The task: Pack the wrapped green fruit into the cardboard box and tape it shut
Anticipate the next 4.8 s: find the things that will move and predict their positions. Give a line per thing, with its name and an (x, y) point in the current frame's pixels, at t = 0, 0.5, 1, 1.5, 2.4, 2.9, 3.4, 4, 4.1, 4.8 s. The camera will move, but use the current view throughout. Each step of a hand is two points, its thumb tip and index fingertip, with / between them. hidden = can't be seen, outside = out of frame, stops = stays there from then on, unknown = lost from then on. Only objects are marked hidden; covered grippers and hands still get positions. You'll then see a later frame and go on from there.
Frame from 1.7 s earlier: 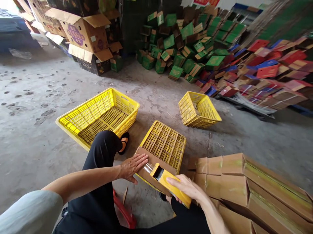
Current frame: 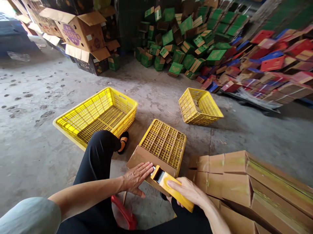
yellow tape dispenser: (173, 187) (177, 190) (178, 191) (179, 193) (184, 196) (185, 196) (179, 194) (181, 194) (181, 195) (185, 198)
left hand: (145, 198)/(153, 169) (149, 203)/(156, 171) (151, 202)/(158, 172) (154, 205)/(161, 174) (159, 209)/(165, 176) (148, 192)/(161, 167) (142, 180)/(158, 162) (148, 199)/(159, 172) stops
right hand: (167, 180)/(172, 190) (169, 181)/(176, 192) (171, 182)/(177, 195) (173, 185)/(179, 196) (177, 188)/(182, 200) (179, 188)/(184, 199) (175, 187)/(179, 198) (176, 188)/(179, 197) (177, 188)/(179, 198) (181, 192)/(184, 199)

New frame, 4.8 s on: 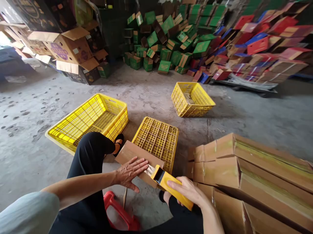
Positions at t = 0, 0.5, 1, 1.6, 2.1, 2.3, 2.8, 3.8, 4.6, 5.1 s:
yellow tape dispenser: (172, 185) (172, 187) (174, 188) (176, 189) (177, 188) (177, 189) (183, 193) (185, 192) (180, 179) (169, 173)
small brown cardboard box: (140, 163) (139, 163) (139, 163) (139, 163) (140, 162) (139, 161) (139, 161) (140, 163) (140, 163) (132, 156)
left hand: (139, 192)/(149, 165) (142, 197)/(152, 170) (147, 201)/(156, 173) (145, 197)/(155, 173) (149, 201)/(159, 174) (149, 201)/(159, 175) unknown
right hand: (167, 180)/(172, 188) (168, 182)/(173, 189) (169, 181)/(175, 190) (171, 185)/(178, 190) (171, 182)/(178, 191) (171, 186)/(180, 193) (178, 188)/(183, 190) (179, 186)/(184, 193) (175, 175)/(180, 182) (164, 168)/(172, 177)

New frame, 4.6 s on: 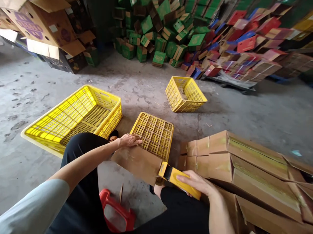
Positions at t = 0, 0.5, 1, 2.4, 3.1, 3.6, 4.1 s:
yellow tape dispenser: (179, 179) (170, 174) (174, 180) (178, 180) stops
small brown cardboard box: (138, 162) (129, 156) (128, 163) (133, 163) (132, 163) (134, 160) (135, 157)
large yellow plastic crate: (76, 121) (76, 121) (76, 121) hidden (47, 148) stops
left hand: (142, 141)/(140, 142) (132, 148)/(135, 140) (138, 185)/(146, 158) unknown
right hand: (175, 176)/(179, 181) (165, 170)/(172, 177) (168, 175)/(174, 181) (175, 175)/(177, 177) (175, 175)/(178, 179) stops

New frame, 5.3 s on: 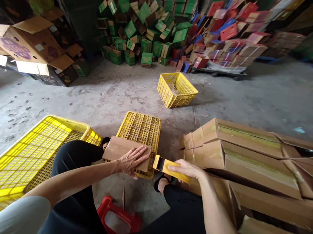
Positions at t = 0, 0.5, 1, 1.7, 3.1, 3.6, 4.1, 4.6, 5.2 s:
yellow tape dispenser: (172, 169) (172, 170) (178, 169) (112, 143) (114, 152) (119, 154) (119, 154) (123, 155) (127, 156)
small brown cardboard box: (127, 154) (127, 154) (134, 160) (100, 156) (105, 153) (106, 153) (102, 154) (106, 153) (106, 153)
left hand: (137, 179)/(148, 155) (141, 176)/(152, 154) (139, 182)/(149, 146) (95, 164)/(100, 136) (95, 178)/(102, 150) (94, 177)/(104, 149) (93, 180)/(101, 150) (97, 181)/(103, 151) (96, 179)/(103, 152)
right hand: (167, 168)/(172, 172) (168, 168)/(174, 172) (173, 169)/(180, 168) (102, 137)/(119, 145) (103, 148)/(120, 155) (109, 150)/(124, 157) (108, 148)/(124, 157) (113, 152)/(128, 159) (116, 152)/(131, 159)

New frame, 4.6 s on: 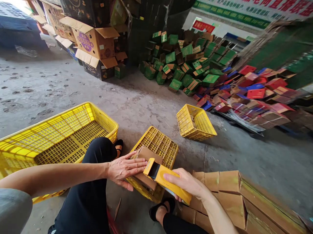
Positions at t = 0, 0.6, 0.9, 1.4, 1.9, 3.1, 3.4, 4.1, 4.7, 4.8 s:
yellow tape dispenser: (167, 179) (172, 182) (171, 183) (172, 183) (180, 188) (183, 194) (187, 197) (184, 198) (185, 203) (186, 203)
left hand: (132, 191)/(147, 167) (132, 189)/(147, 168) (137, 193)/(150, 169) (138, 193)/(151, 167) (142, 199)/(154, 171) (152, 205)/(163, 175) (150, 204)/(162, 176) (150, 207)/(163, 177) (147, 206)/(162, 180) (146, 206)/(162, 180)
right hand: (163, 174)/(167, 183) (167, 176)/(170, 185) (167, 175)/(170, 185) (169, 177)/(172, 187) (177, 182)/(177, 191) (183, 190)/(182, 199) (186, 193)/(185, 202) (185, 196)/(181, 199) (190, 204)/(180, 204) (191, 205)/(182, 206)

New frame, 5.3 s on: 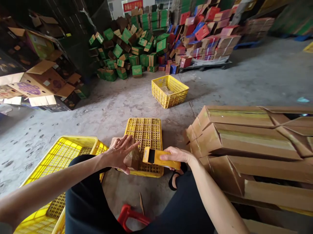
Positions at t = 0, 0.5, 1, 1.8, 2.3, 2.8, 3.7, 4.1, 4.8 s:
yellow tape dispenser: (162, 159) (174, 160) (135, 150) (124, 154) (128, 155) (129, 154) (132, 155) stops
small brown cardboard box: (125, 154) (134, 154) (133, 158) (128, 158) stops
left hand: (130, 174)/(137, 142) (136, 174)/(145, 141) (116, 169)/(119, 142) (119, 172)/(116, 152) (124, 173)/(118, 152) (126, 175)/(120, 152) (127, 175)/(122, 152) stops
right hand: (160, 158)/(163, 163) (173, 159)/(174, 163) (130, 148)/(138, 154) (118, 150)/(124, 155) (122, 151)/(128, 156) (123, 151)/(130, 156) (127, 152)/(134, 156) stops

